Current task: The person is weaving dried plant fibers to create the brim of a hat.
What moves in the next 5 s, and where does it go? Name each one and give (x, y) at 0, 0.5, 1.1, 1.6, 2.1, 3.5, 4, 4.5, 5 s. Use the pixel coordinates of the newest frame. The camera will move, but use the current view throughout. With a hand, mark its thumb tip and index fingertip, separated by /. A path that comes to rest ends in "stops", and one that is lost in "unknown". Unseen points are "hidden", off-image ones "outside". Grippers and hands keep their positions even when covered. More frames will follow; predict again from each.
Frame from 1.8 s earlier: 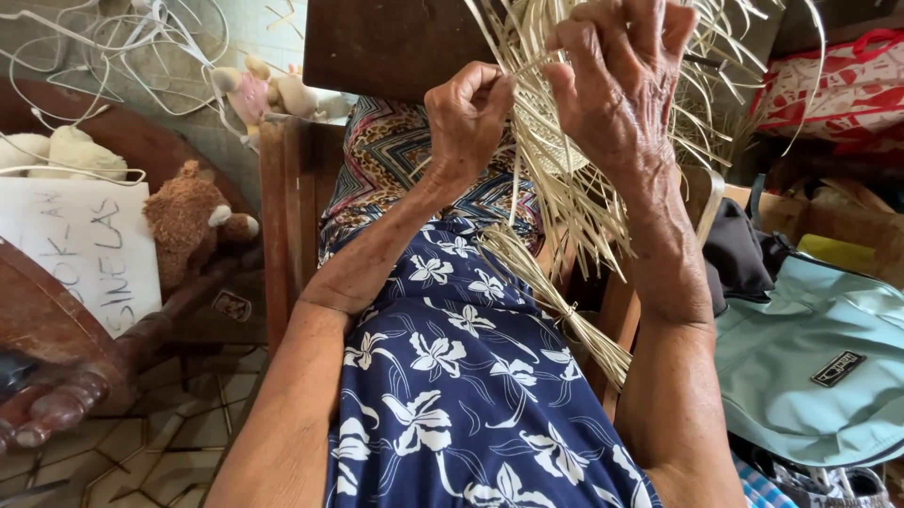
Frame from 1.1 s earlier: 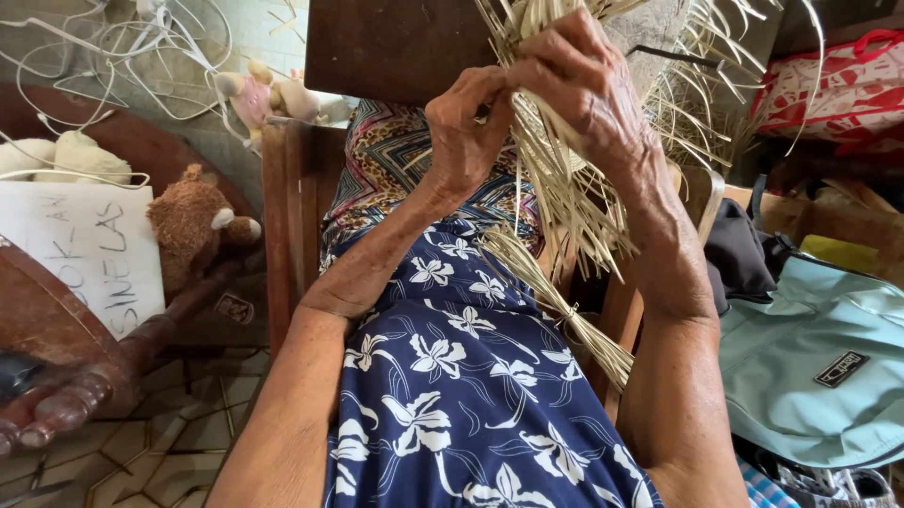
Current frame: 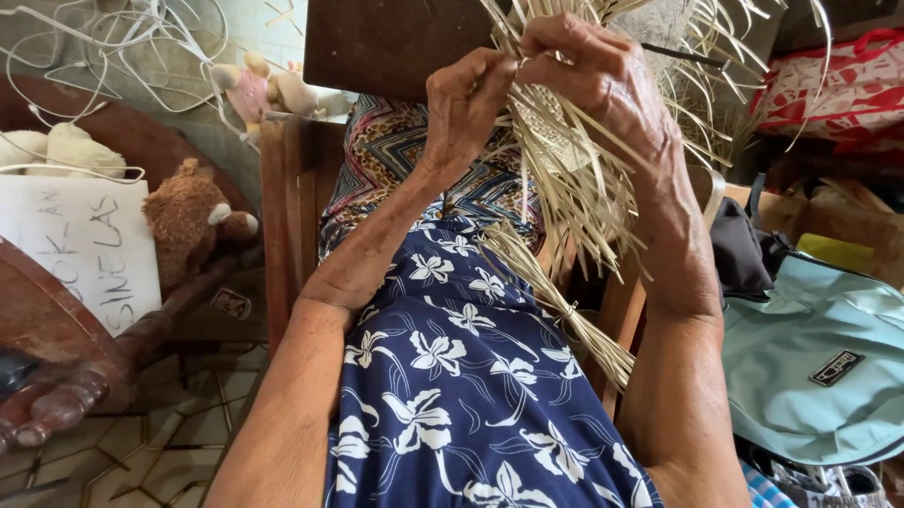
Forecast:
partly woven straw hat: (600, 82) (610, 83) (605, 85) (609, 82) (601, 88) (620, 114) (608, 103) (641, 68) (643, 14)
left hand: (507, 68)/(512, 71) (516, 74)/(528, 58) (519, 60)/(515, 45) (527, 53)/(524, 72) (527, 56)/(513, 78) (546, 54)/(544, 47) (525, 49)/(535, 35) (607, 27)/(565, 51) (583, 0)/(554, 8)
right hand: (524, 54)/(529, 59) (534, 36)/(529, 32) (516, 30)/(550, 17) (565, 56)/(567, 69) (604, 134)/(603, 145) (634, 292)/(631, 291) (628, 310)/(652, 276) (529, 120)/(596, 56) (588, 79)/(596, 23)

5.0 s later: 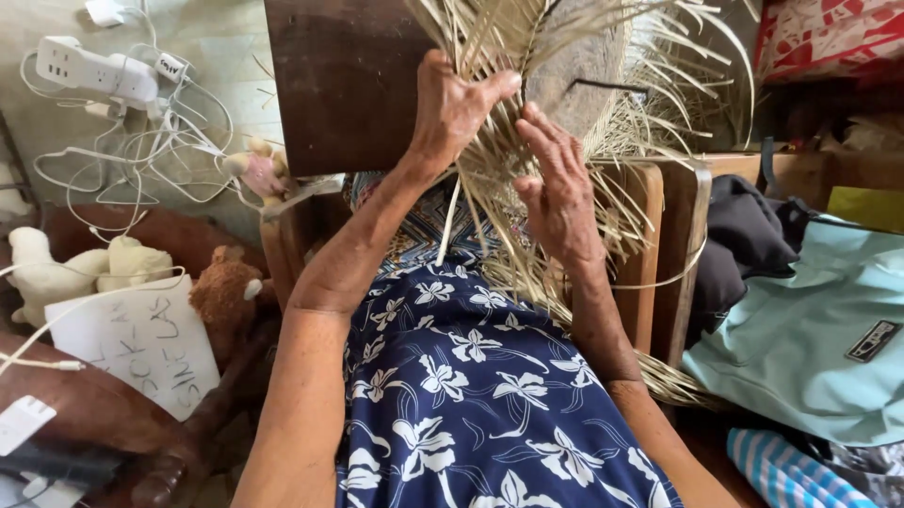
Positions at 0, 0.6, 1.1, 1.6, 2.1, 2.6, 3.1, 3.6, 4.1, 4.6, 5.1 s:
partly woven straw hat: (565, 96) (555, 55) (568, 83) (550, 135) (555, 141) (546, 155) (572, 153) (564, 147) (557, 148) (554, 143) (551, 152)
left hand: (515, 80)/(490, 92) (448, 97)/(514, 94) (527, 100)/(490, 101) (454, 166)/(458, 165) (461, 169)/(462, 169) (455, 169)/(462, 164) (465, 194)/(466, 175) (454, 173)/(445, 169) (456, 178)/(466, 180) (467, 173)/(467, 172) (456, 178)/(461, 175)
right hand: (519, 179)/(519, 121) (506, 119)/(505, 82) (479, 170)/(471, 174) (415, 241)/(398, 241) (564, 152)/(562, 122) (609, 102)/(619, 102) (453, 157)/(458, 157) (438, 179)/(453, 167) (446, 191)/(462, 177) (457, 156)/(462, 162) (457, 178)/(468, 172)

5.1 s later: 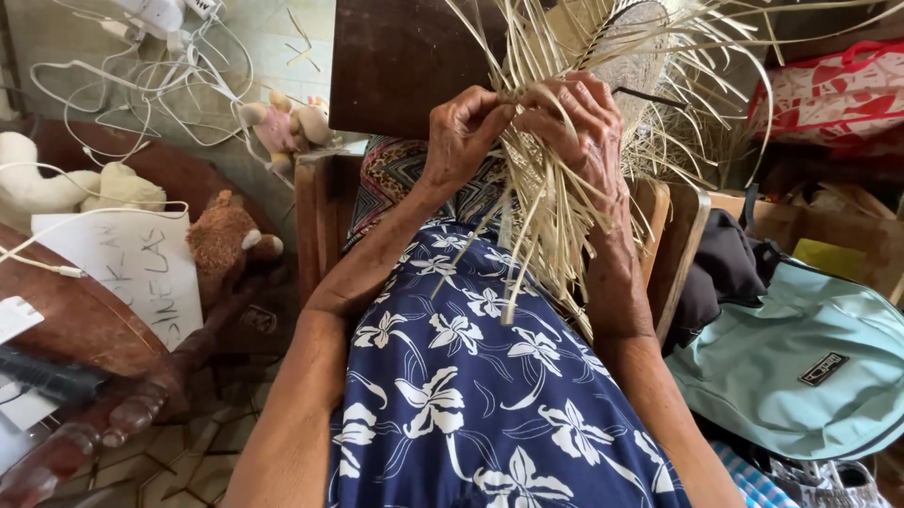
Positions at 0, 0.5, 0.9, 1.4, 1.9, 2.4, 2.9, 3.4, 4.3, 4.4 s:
left hand: (507, 109)/(508, 112) (506, 104)/(512, 99) (513, 105)/(515, 112) (514, 107)/(521, 112) (509, 103)/(522, 89) (505, 105)/(507, 120) (514, 105)/(516, 96) (515, 101)/(524, 106) (523, 91)/(530, 91) (525, 90)/(523, 93)
right hand: (506, 111)/(518, 105) (510, 91)/(514, 89) (513, 118)/(529, 91) (513, 95)/(532, 86) (523, 76)/(524, 58) (522, 92)/(524, 82) (506, 105)/(523, 90) (518, 66)/(534, 75) (537, 53)/(544, 67) (530, 69)/(539, 68)

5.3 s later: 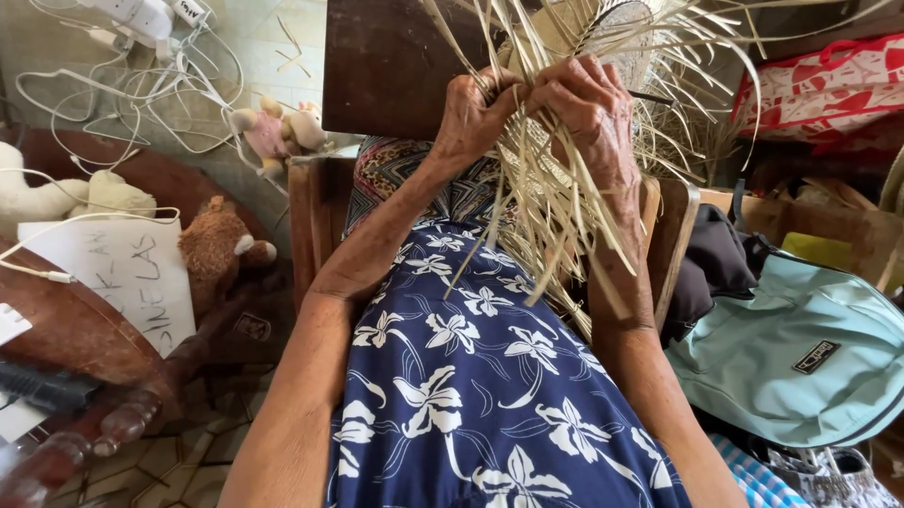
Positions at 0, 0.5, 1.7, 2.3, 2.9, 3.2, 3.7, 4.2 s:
left hand: (519, 87)/(524, 93) (512, 88)/(516, 84) (528, 84)/(528, 99) (520, 84)/(527, 89) (529, 79)/(526, 90) (505, 97)/(501, 61) (529, 75)/(522, 92) (534, 69)/(540, 81)
right hand: (517, 97)/(531, 94) (527, 61)/(540, 66) (537, 63)/(531, 56) (529, 77)/(545, 77) (550, 42)/(553, 62) (536, 84)/(539, 74) (546, 46)/(547, 55) (537, 37)/(557, 43)

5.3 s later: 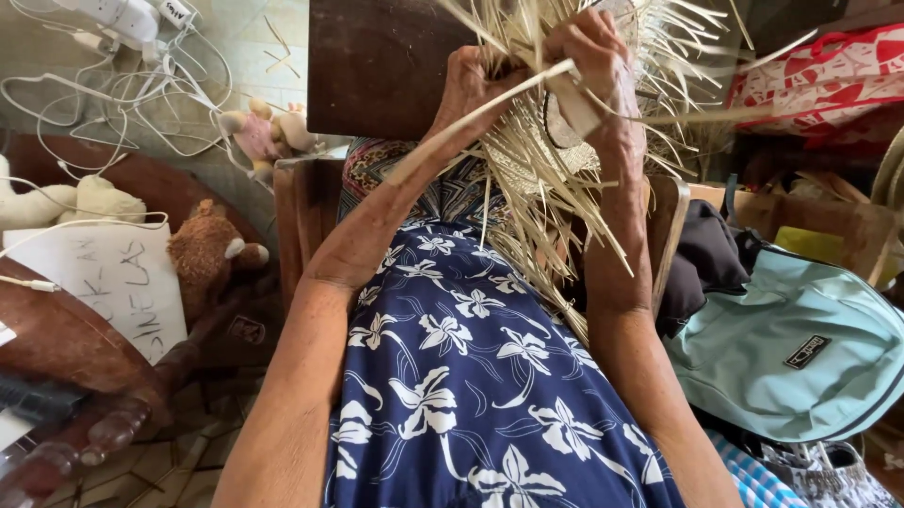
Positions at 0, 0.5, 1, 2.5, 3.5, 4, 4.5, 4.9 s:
left hand: (525, 76)/(523, 62) (495, 71)/(495, 51) (539, 59)/(528, 81) (544, 65)/(522, 34) (537, 63)/(519, 37) (543, 68)/(526, 39) (543, 64)/(499, 60) (513, 51)/(518, 31)
right hand: (549, 49)/(554, 63) (532, 72)/(549, 66) (543, 34)/(553, 45) (552, 45)/(553, 47) (573, 73)/(584, 59) (606, 30)/(621, 48) outside (555, 65)/(553, 61)

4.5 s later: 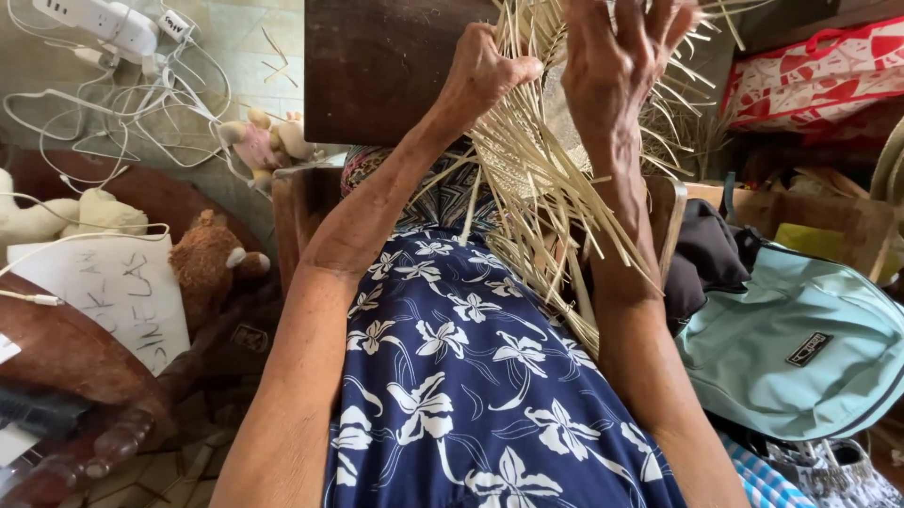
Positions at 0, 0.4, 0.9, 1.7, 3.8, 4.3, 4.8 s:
left hand: (533, 69)/(489, 66) (504, 56)/(508, 36) (511, 40)/(514, 50) (473, 119)/(470, 120) (471, 112)/(471, 115) (479, 116)/(479, 119) (478, 105)/(480, 120)
right hand: outside (544, 69)/(542, 66) (443, 155)/(447, 164) (562, 100)/(549, 82) (493, 93)/(495, 92) (464, 102)/(476, 90) (571, 111)/(583, 86)

